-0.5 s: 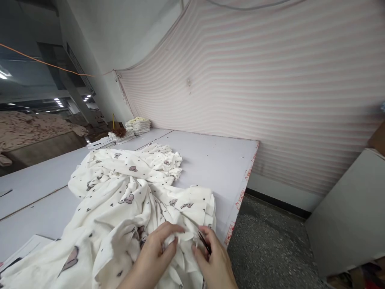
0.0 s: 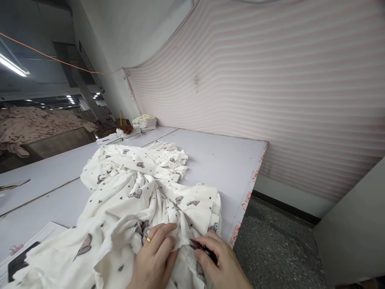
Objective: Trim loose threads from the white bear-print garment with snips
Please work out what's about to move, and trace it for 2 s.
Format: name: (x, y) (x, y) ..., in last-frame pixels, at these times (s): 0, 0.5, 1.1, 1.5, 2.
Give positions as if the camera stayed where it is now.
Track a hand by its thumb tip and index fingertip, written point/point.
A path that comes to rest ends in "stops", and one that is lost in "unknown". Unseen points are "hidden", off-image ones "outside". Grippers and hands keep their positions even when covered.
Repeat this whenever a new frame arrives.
black thread snips: (206, 251) (202, 249) (198, 247) (197, 231) (193, 232)
white bear-print garment: (180, 258) (179, 258) (176, 259) (177, 253) (175, 252)
left hand: (170, 243)/(173, 251) (169, 243)/(172, 253) (168, 244)/(169, 256) (176, 234)/(176, 234) (179, 233)/(180, 231)
right hand: (196, 252)/(191, 243) (193, 249)/(188, 247) (189, 246)/(185, 246) (192, 231)/(189, 232) (187, 227)/(184, 230)

